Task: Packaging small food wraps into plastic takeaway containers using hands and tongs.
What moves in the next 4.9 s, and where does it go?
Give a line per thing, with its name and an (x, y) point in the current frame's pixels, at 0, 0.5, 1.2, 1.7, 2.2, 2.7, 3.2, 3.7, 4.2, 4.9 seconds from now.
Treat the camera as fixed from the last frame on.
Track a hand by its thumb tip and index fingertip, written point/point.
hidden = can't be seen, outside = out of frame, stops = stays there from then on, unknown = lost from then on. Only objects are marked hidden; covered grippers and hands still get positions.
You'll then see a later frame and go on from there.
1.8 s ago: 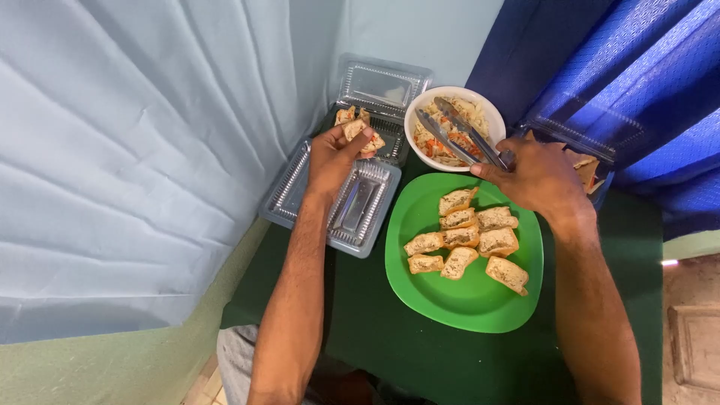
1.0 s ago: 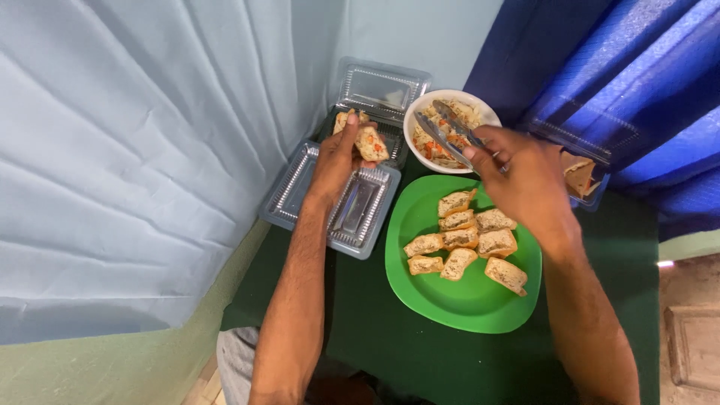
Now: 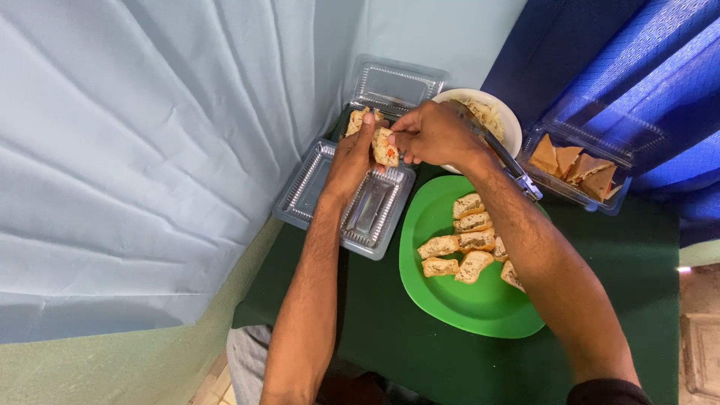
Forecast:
fried wrap with carrot filling: (385, 147) (392, 130) (396, 138) (392, 136) (389, 134) (388, 134) (398, 129) stops
left hand: (372, 114)/(390, 123) (342, 107)/(361, 116) (353, 117)/(358, 119) (356, 117)/(360, 119) (356, 118)/(360, 120) (357, 119)/(362, 121) (357, 117)/(364, 122) (402, 117)/(389, 147) (423, 141)/(420, 135) (425, 140)/(425, 133)
right hand: (392, 145)/(389, 140) (405, 125)/(401, 127) (405, 134)/(412, 138) (401, 134)/(409, 140) (394, 135)/(403, 136) (388, 129)/(400, 136) (417, 97)/(403, 102) (460, 122)/(454, 120) (469, 125)/(467, 124) (466, 138)/(462, 136)

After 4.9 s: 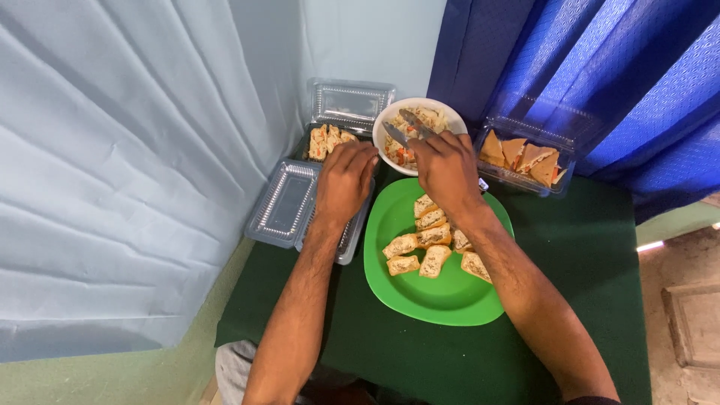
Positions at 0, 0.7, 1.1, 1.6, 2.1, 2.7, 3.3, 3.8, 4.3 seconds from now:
large fried wrap: (475, 266) (475, 266) (475, 266) (474, 266) (468, 248) (475, 251) (482, 255) (472, 255) (470, 258)
fried wrap: (434, 261) (434, 261) (434, 261) (434, 261) (434, 261) (434, 261) (396, 245) stops
fried wrap: (401, 245) (401, 245) (401, 245) (402, 246) (411, 215) (408, 213) stops
fried wrap: (403, 264) (403, 264) (403, 264) (404, 265) (403, 226) stops
left hand: (376, 155)/(376, 149) (373, 155)/(361, 168) (395, 180)/(373, 188) (406, 287)/(405, 235) (404, 237)/(402, 205) (405, 249)/(410, 201) (394, 248)/(399, 196) (395, 252)/(404, 199) (404, 244)/(403, 195)
right hand: (415, 150)/(412, 148) (406, 155)/(418, 160) (427, 174)/(422, 171) (479, 279)/(482, 265) (476, 264)/(482, 263) (456, 267)/(449, 249) (405, 248)/(416, 250) (462, 244)/(463, 235) (486, 256)/(479, 256)

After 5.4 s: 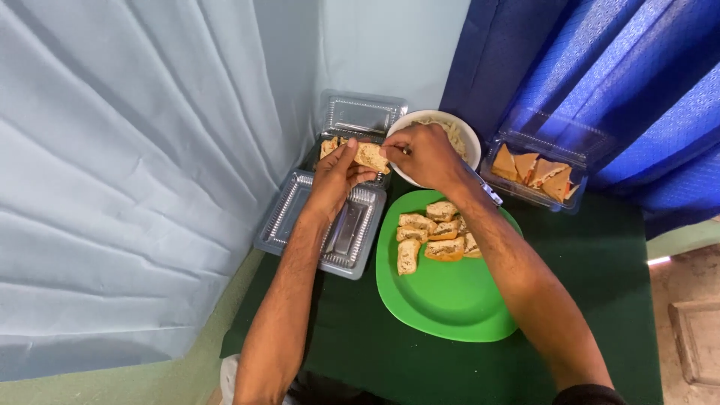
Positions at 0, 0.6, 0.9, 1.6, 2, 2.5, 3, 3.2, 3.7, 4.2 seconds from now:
metal tongs: (481, 186) (440, 158) (461, 147) (462, 146) (438, 167) (446, 168) (455, 144) (459, 146) (455, 148) (450, 152)
large fried wrap: (371, 158) (349, 142) (344, 143) stops
left hand: (354, 139)/(366, 140) (326, 131)/(338, 126) (321, 132)/(335, 131) (322, 134)/(336, 134) (321, 132)/(336, 135) (322, 134)/(336, 137) (322, 134)/(336, 136) (322, 134)/(337, 137) (319, 132)/(334, 131) (318, 134)/(333, 131)
right hand: (383, 153)/(380, 148) (435, 179)/(454, 162) (471, 164)/(486, 152) (475, 162)/(497, 154) (455, 175)/(465, 177) (465, 187)/(467, 162) (470, 166)/(482, 143) (481, 164)/(490, 145) (477, 171)/(486, 148) (475, 176)/(483, 153)

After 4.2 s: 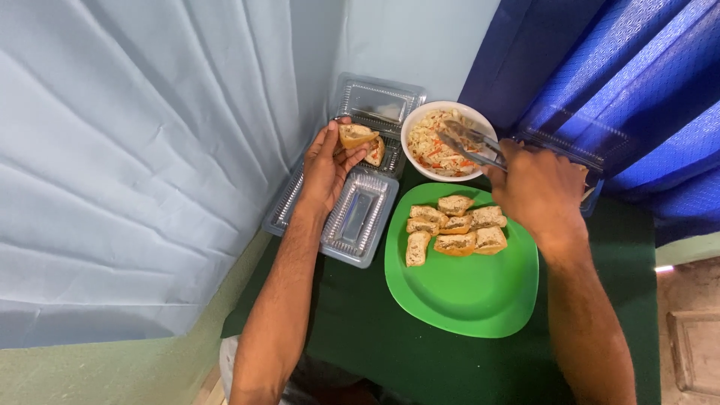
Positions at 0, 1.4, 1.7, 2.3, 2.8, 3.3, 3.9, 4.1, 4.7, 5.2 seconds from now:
metal tongs: (476, 145) (466, 162) (456, 159) (474, 142) (447, 155) (474, 141) (453, 149) (452, 147) (436, 155) (422, 163)
large fried wrap: (357, 136) (358, 132) (354, 125) (352, 122) (355, 125) (354, 126) (358, 127) (358, 126) (367, 135) (377, 142)
left hand: (333, 122)/(347, 120) (358, 137)/(344, 120) (344, 130)/(342, 120) (355, 138)/(342, 115) (359, 142)/(346, 118) (355, 137)/(353, 123) (355, 134)/(353, 118) (351, 133)/(348, 117) (354, 138)/(359, 121) (363, 145)/(367, 125)
right hand: (492, 173)/(501, 151) (480, 181)/(488, 164) (470, 180)/(478, 155) (485, 167)/(501, 155) (458, 181)/(468, 158) (483, 165)/(499, 153) (466, 175)/(475, 155) (467, 173)/(476, 152) (461, 176)/(456, 148) (441, 187)/(442, 167)

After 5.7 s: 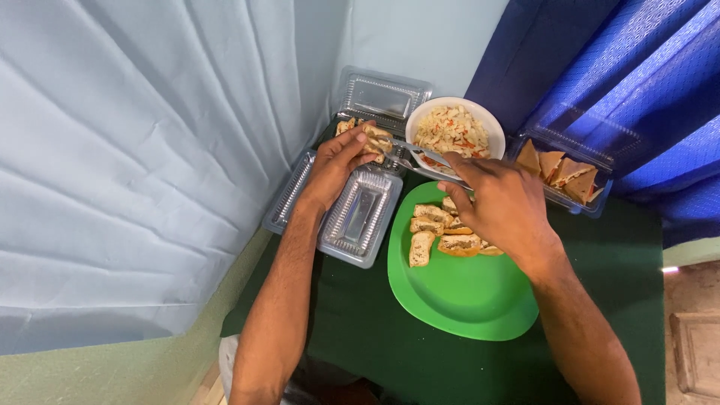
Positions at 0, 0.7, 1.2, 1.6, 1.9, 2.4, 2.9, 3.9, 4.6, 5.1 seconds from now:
metal tongs: (428, 162) (426, 162) (425, 164) (420, 164) (431, 160) (475, 145) (460, 139) (430, 161) (431, 162) (451, 148)
large fried wrap: (377, 138) (380, 139) (380, 137) (379, 136) (376, 135) (364, 130) (365, 131) (371, 135) (373, 136) (360, 129)
left hand: (365, 135)/(374, 121) (371, 139)/(373, 122) (372, 139)/(371, 124) (371, 139)/(369, 123) (369, 137)/(367, 121) (353, 124)/(351, 118) (354, 125)/(354, 119) (360, 130)/(364, 123) (361, 130)/(365, 124) (346, 120)/(350, 118)
right hand: (445, 184)/(446, 160) (444, 185)/(445, 164) (444, 189)/(445, 169) (441, 189)/(443, 175) (449, 185)/(445, 159) (488, 169)/(500, 147) (476, 168)/(488, 144) (451, 185)/(451, 162) (452, 181)/(452, 159) (468, 170)/(473, 150)

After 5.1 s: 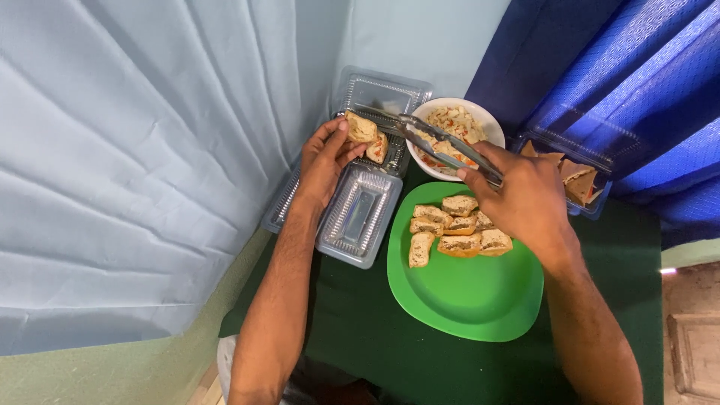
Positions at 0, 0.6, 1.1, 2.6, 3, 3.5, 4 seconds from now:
metal tongs: (452, 149) (481, 138) (472, 134) (436, 159) (428, 164) stops
large fried wrap: (361, 128) (361, 127) (365, 131) (377, 136) stops
left hand: (347, 120)/(351, 118) (346, 121)/(350, 119) (351, 122)/(353, 118) (363, 133)/(367, 124) (365, 134)/(369, 125) stops
right hand: (469, 170)/(473, 150) (494, 164)/(502, 146) (485, 160)/(496, 137) (456, 185)/(459, 159) (444, 190)/(450, 165) stops

